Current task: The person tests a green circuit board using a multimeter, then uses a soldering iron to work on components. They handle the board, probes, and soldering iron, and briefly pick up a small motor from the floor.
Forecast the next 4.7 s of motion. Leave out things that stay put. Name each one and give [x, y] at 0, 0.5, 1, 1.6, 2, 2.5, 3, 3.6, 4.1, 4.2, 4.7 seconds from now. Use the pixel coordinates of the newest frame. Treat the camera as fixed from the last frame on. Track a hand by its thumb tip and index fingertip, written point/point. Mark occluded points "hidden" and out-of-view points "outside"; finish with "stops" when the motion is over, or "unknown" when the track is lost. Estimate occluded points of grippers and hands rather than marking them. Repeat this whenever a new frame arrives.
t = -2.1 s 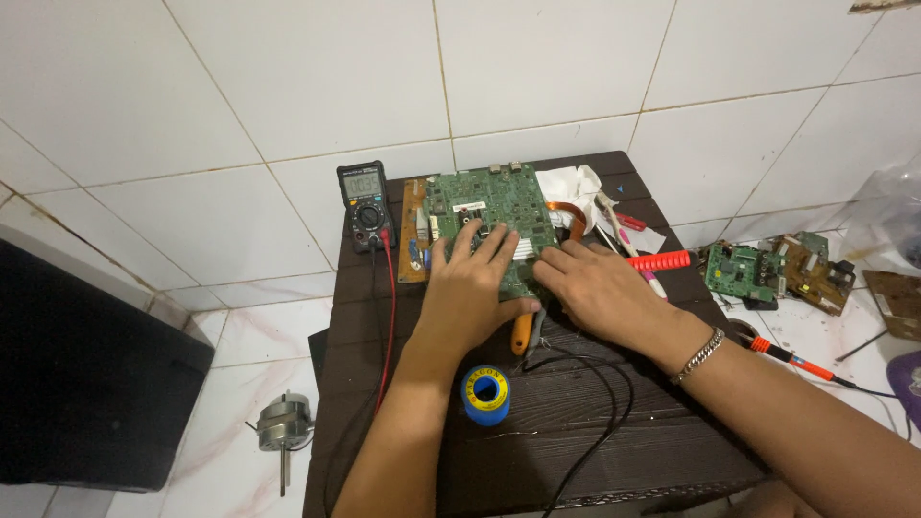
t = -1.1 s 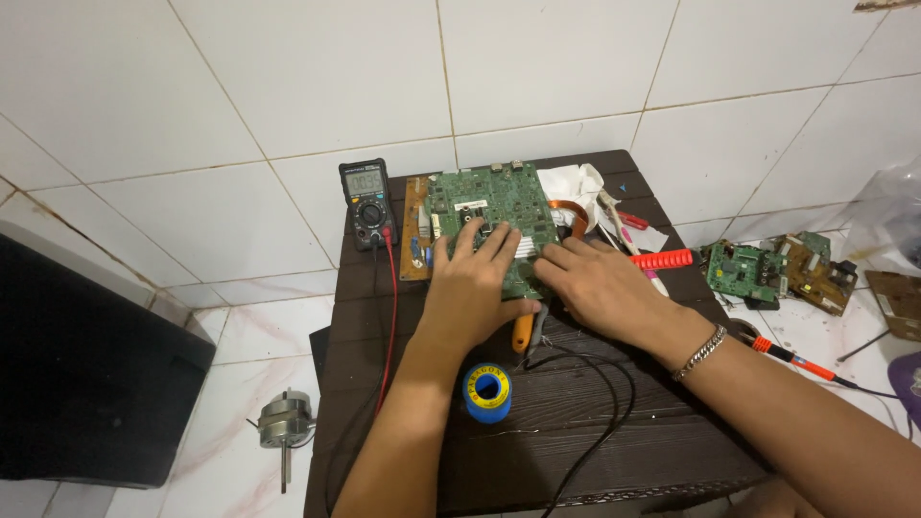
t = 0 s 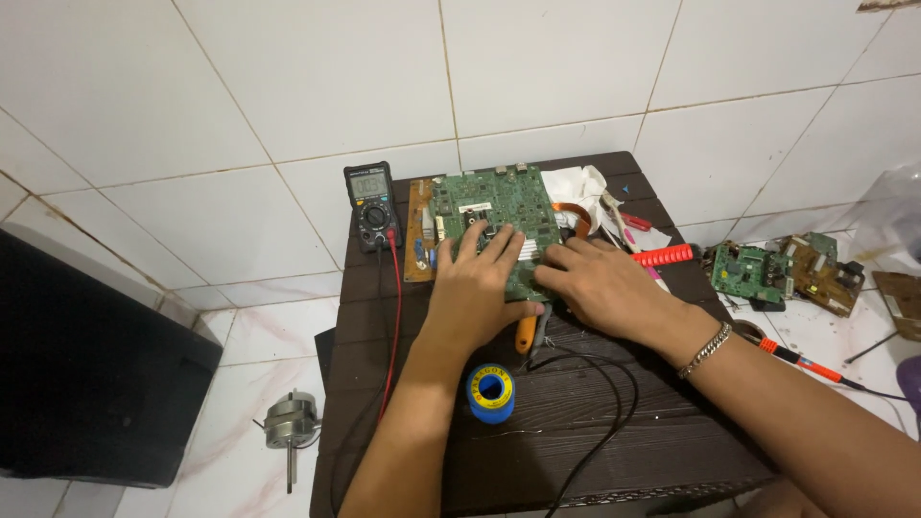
right hand: [559, 284]/[547, 283] [558, 282]/[546, 280] [558, 283]/[548, 282] [559, 283]/[546, 282] [559, 282]/[548, 281] [557, 282]/[548, 281] [558, 282]/[550, 281] [559, 282]/[551, 282] [559, 281]/[549, 282] [558, 281]/[549, 282] [621, 207]/[614, 196]

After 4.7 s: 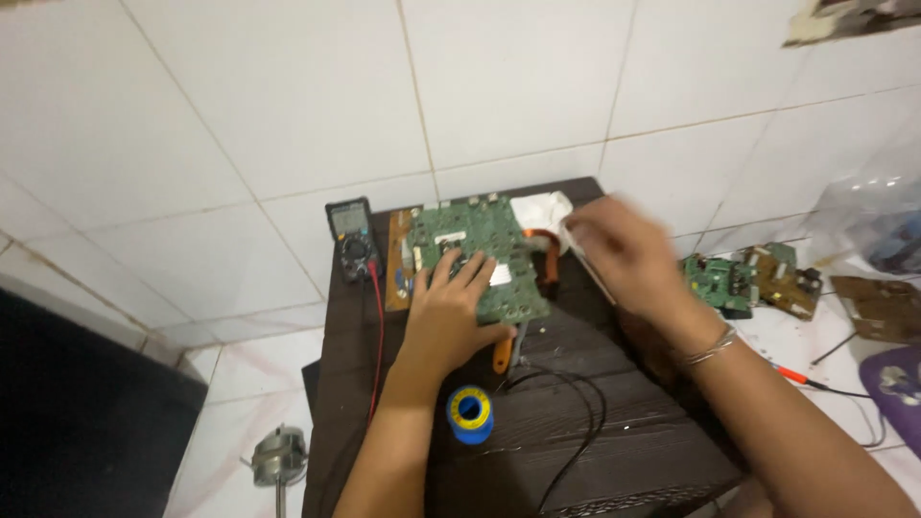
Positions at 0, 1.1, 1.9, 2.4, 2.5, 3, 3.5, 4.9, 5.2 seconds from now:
blue solder spool with yellow label: [469, 414] [439, 442] [443, 360] [483, 340] [486, 344] [469, 337] [455, 339] stops
orange soldering iron: [784, 373] [784, 373] [782, 345] [683, 221] [582, 249] [565, 258] [627, 225] [610, 242] [610, 242]
left hand: [510, 337]/[491, 264] [437, 429]/[429, 416] [452, 333]/[447, 340] [497, 321]/[491, 319] [501, 322]/[495, 321] [476, 316]/[474, 308] [459, 316]/[455, 319] stops
right hand: [579, 231]/[571, 221] [718, 253]/[700, 246] [787, 337]/[790, 349] [657, 229]/[655, 213] [568, 265]/[560, 245] [543, 265]/[542, 255] [624, 217]/[625, 222] [592, 233]/[588, 238] [592, 233]/[587, 239]

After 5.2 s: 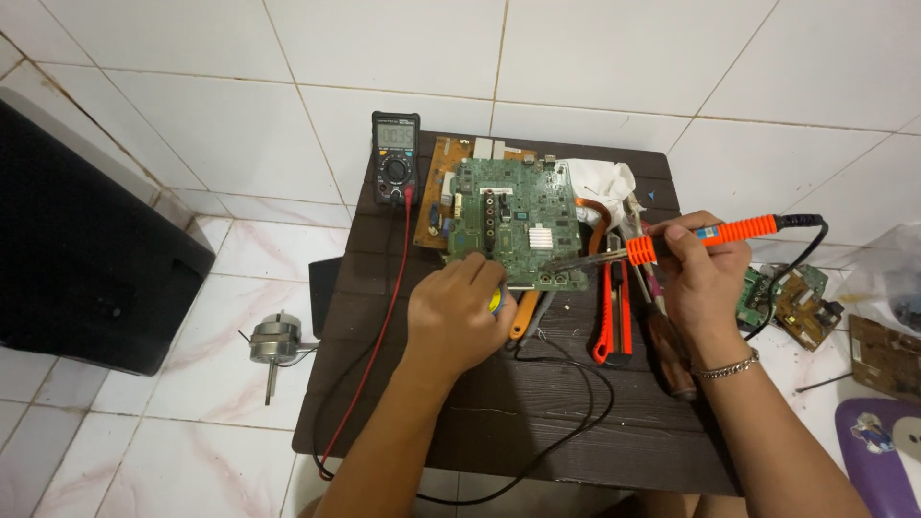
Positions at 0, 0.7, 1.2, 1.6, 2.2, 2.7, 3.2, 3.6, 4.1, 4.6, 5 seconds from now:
blue solder spool with yellow label: [495, 299] [497, 299] [494, 300] [497, 300] [498, 301] [499, 302] [500, 302] [502, 304] [502, 303] [502, 303] [477, 337]
left hand: [498, 284]/[499, 283] [499, 285]/[499, 283] [499, 283]/[499, 279] [501, 284]/[500, 282] [502, 286]/[500, 282] [503, 287]/[501, 282] [505, 286]/[504, 282] [506, 288]/[505, 283] [508, 289]/[506, 283] [508, 288]/[506, 282] [473, 351]/[464, 337]

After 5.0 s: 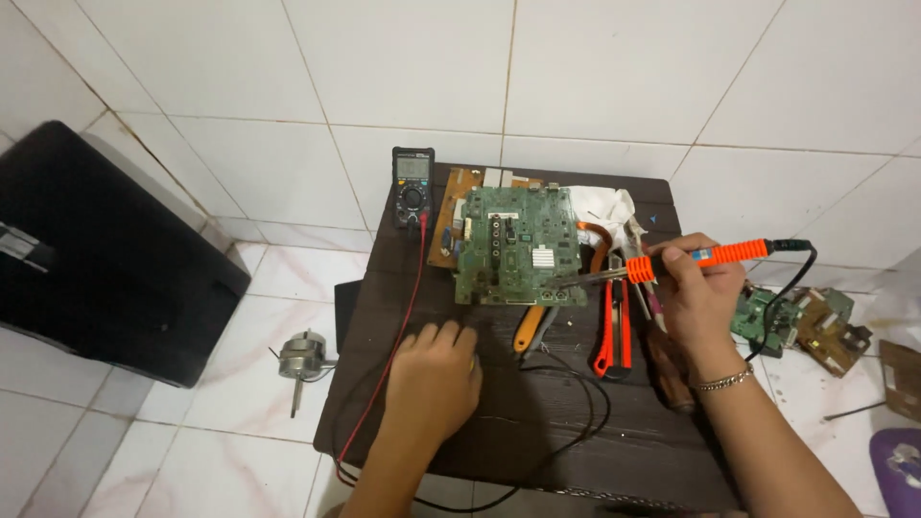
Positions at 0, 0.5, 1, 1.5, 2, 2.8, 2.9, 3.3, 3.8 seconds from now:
blue solder spool with yellow label: [478, 345] [452, 382] stops
left hand: [477, 360]/[469, 347] [545, 307]/[529, 229] [533, 325]/[526, 248] stops

